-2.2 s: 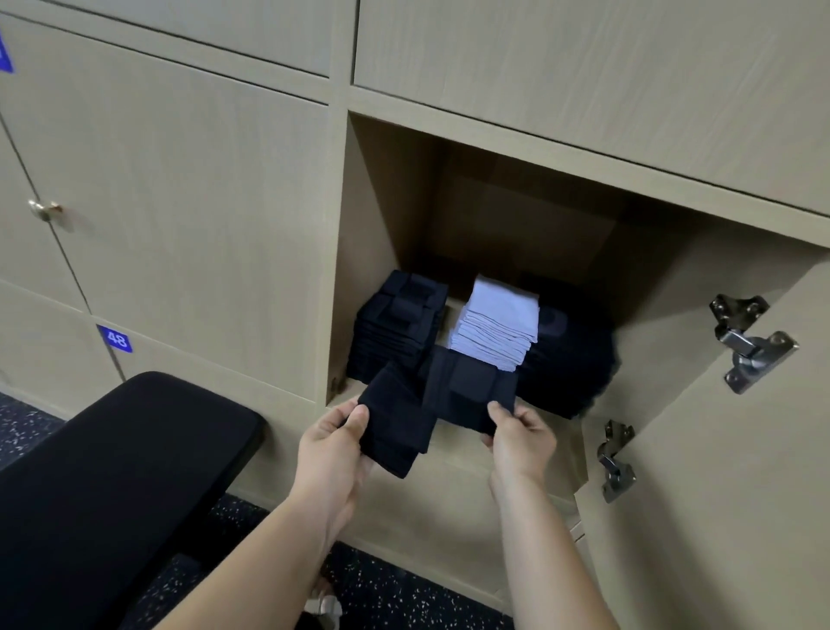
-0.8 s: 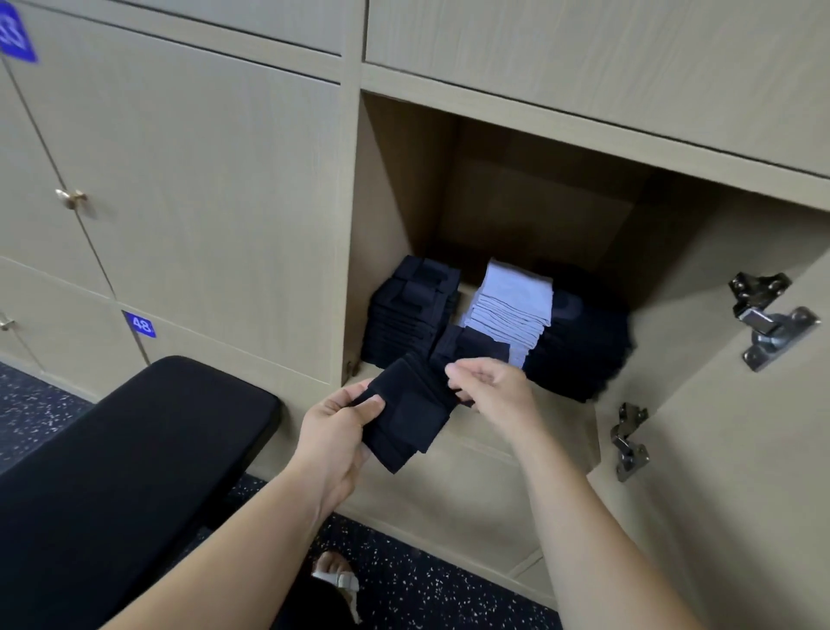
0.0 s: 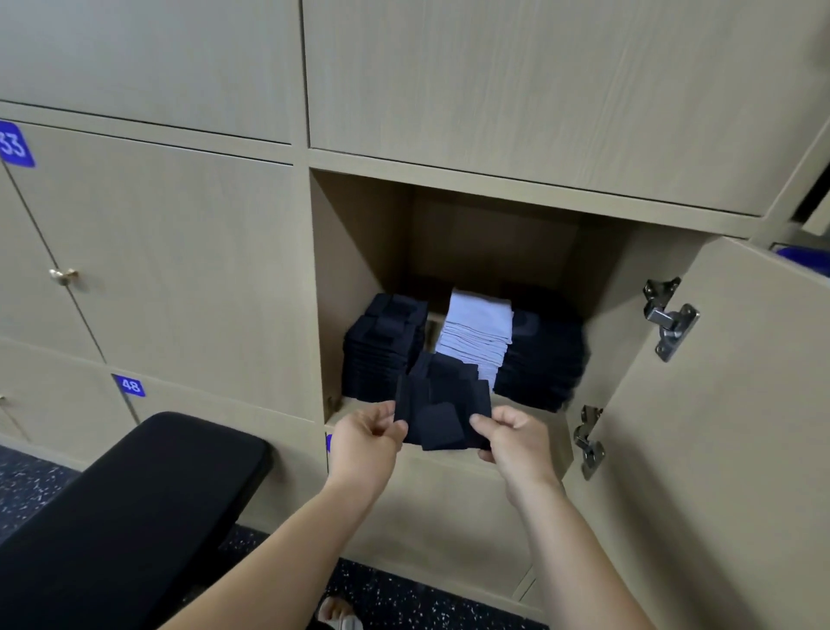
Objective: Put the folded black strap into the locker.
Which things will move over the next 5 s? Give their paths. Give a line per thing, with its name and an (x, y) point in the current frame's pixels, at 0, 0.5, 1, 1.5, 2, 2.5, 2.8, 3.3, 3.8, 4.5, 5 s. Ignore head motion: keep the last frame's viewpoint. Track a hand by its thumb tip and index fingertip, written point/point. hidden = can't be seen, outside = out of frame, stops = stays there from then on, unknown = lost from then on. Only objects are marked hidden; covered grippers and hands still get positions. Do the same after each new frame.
folded wide black strap: (444, 413) (449, 350) (442, 363) (440, 370) stops
left hand: (397, 425)/(396, 407) (406, 382)/(401, 358) (401, 399)/(395, 373) (393, 406)/(387, 380) (262, 468)/(250, 429) outside unknown
right hand: (472, 419)/(483, 425) (473, 357)/(479, 358) (465, 362)/(469, 363) (468, 369)/(474, 359) (334, 430)/(352, 395) outside outside unknown

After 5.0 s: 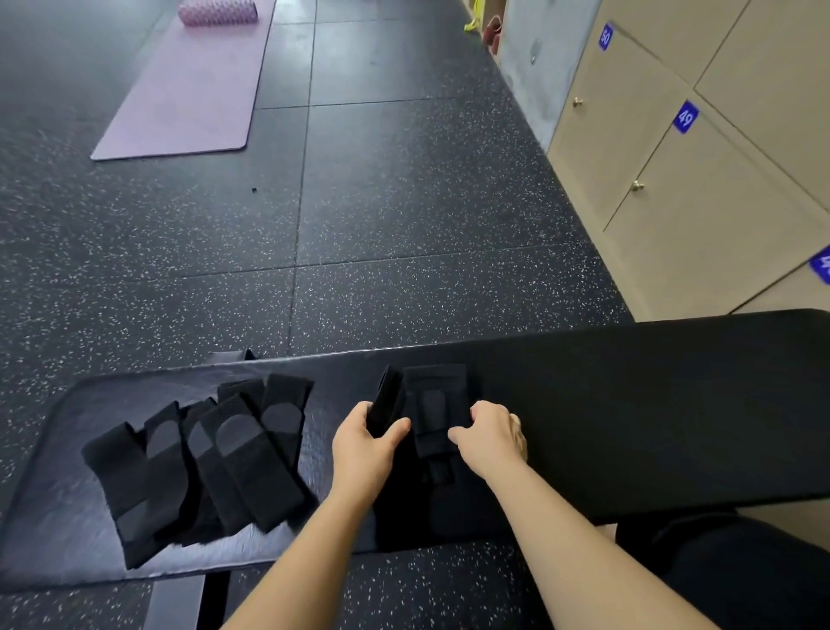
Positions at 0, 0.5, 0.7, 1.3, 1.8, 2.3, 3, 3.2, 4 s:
folded wide black strap: (436, 407) (612, 360) outside hidden hidden outside outside outside outside
folded wide black strap: (384, 397) (532, 348) (734, 355) outside hidden outside outside outside hidden
folded wide black strap: hidden (542, 434) (707, 450) outside outside outside outside outside outside
left hand: (404, 421)/(391, 422) (545, 374)/(532, 363) (724, 380)/(700, 367) outside outside outside outside outside unknown
right hand: (458, 426)/(465, 424) (628, 388)/(628, 374) outside unknown

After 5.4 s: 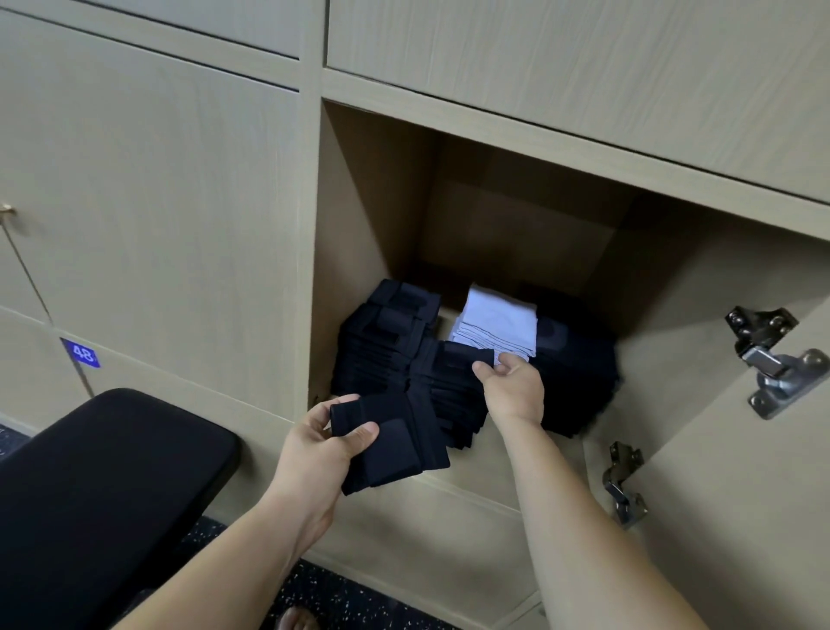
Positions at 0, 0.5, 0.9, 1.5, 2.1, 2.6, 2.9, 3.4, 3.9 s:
folded wide black strap: (390, 439) (374, 488) (385, 549) (444, 446) (469, 346) stops
left hand: (374, 428)/(365, 398) (359, 454)/(345, 426) (354, 477)/(356, 470) (379, 446)/(384, 408) (404, 387)/(405, 347) (407, 413)/(405, 370) (428, 437)/(428, 381) (433, 436)/(434, 384) (417, 436)/(449, 420)
right hand: (481, 363)/(498, 368) (402, 478)/(407, 480) (411, 455)/(420, 439) (459, 433)/(472, 458) (495, 347)/(492, 346) (479, 352)/(488, 357) (494, 363)/(502, 360) (481, 369)/(500, 353) (457, 386)/(472, 348)

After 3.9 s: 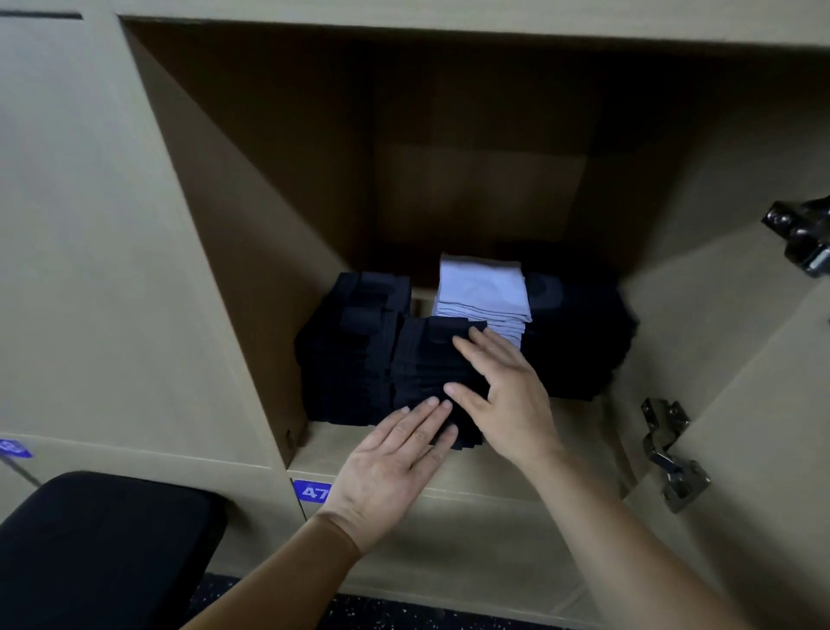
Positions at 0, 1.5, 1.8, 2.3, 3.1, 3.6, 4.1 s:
left hand: (415, 447)/(448, 419) (470, 480)/(429, 425) (468, 482)/(449, 489) (374, 463)/(347, 403) unknown
right hand: (448, 380)/(455, 330) (463, 371)/(452, 336) (465, 366)/(448, 338) (416, 374)/(417, 330) unknown

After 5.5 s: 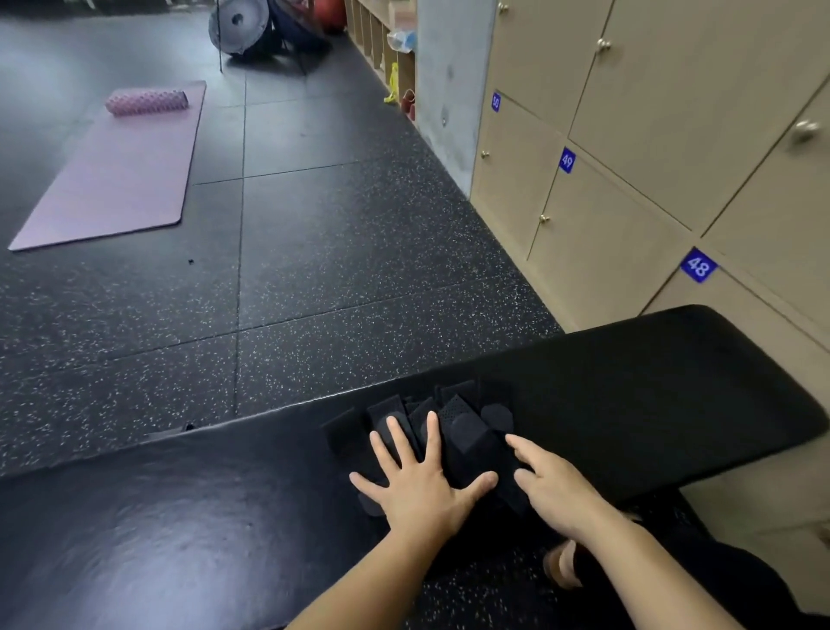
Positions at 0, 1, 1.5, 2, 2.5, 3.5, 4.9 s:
narrow black strap with grey tab: (472, 439) (520, 413) (520, 413) (519, 418) (515, 436) outside outside
narrow black strap with grey tab: (393, 422) (465, 406) (465, 406) (459, 406) (482, 429) outside outside
pile of narrow black straps: (425, 422) (484, 422) (484, 422) (484, 422) (484, 422) (484, 422) hidden
left hand: (497, 473)/(430, 412) (516, 466)/(471, 410) (469, 451)/(429, 415) (459, 429)/(419, 403) (459, 441)/(462, 439) outside outside
right hand: (518, 470)/(503, 430) (533, 444)/(536, 403) (519, 440)/(540, 402) (525, 424)/(538, 409) (513, 430)/(518, 429) outside outside

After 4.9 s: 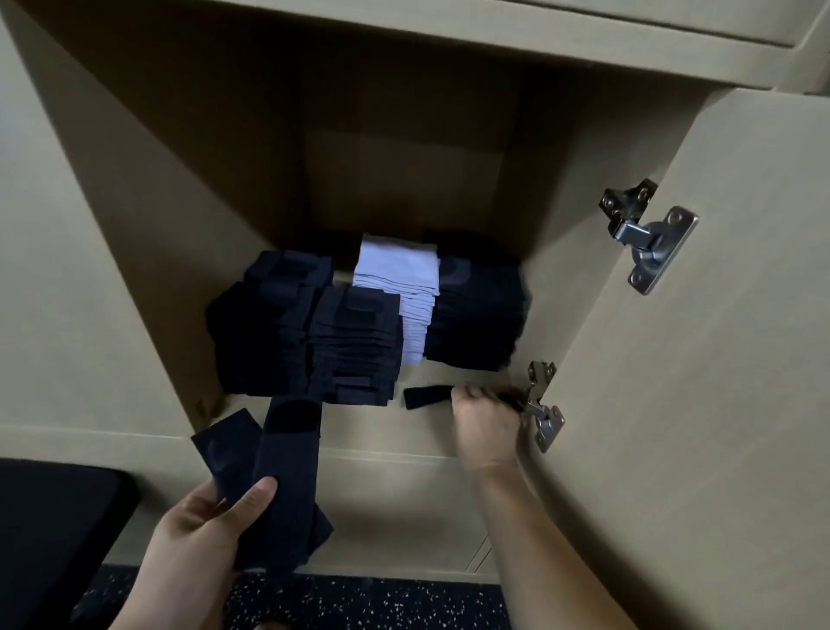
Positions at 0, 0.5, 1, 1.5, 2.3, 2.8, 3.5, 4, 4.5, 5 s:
narrow black strap with grey tab: (447, 395) (449, 401) (431, 400) (431, 400) (431, 400) (431, 400) hidden hidden hidden hidden
narrow black strap with grey tab: (287, 481) (314, 487) (269, 555) (389, 506) (435, 363) (443, 363) (436, 400) (420, 456) stops
narrow black strap with grey tab: (236, 457) (250, 460) (253, 452) (244, 520) (287, 460) (290, 464) (297, 464) (310, 467) (290, 495) (443, 375)
left hand: (281, 480)/(282, 466) (293, 486)/(296, 473) (299, 486)/(301, 469) (238, 506)/(255, 497) (280, 451)/(295, 444) (284, 456)/(299, 444) (293, 455)/(307, 446) (302, 458)/(318, 450) (286, 503)/(287, 482) (292, 472)/(273, 419)
right hand: (464, 422)/(458, 429) (452, 436)/(434, 398) (324, 441)/(351, 479) (422, 416)/(426, 433) (459, 395)/(455, 391) (468, 373)/(463, 369) (454, 427)/(445, 427) (431, 413)/(422, 403) (308, 487)/(306, 488) (462, 365)/(458, 374)

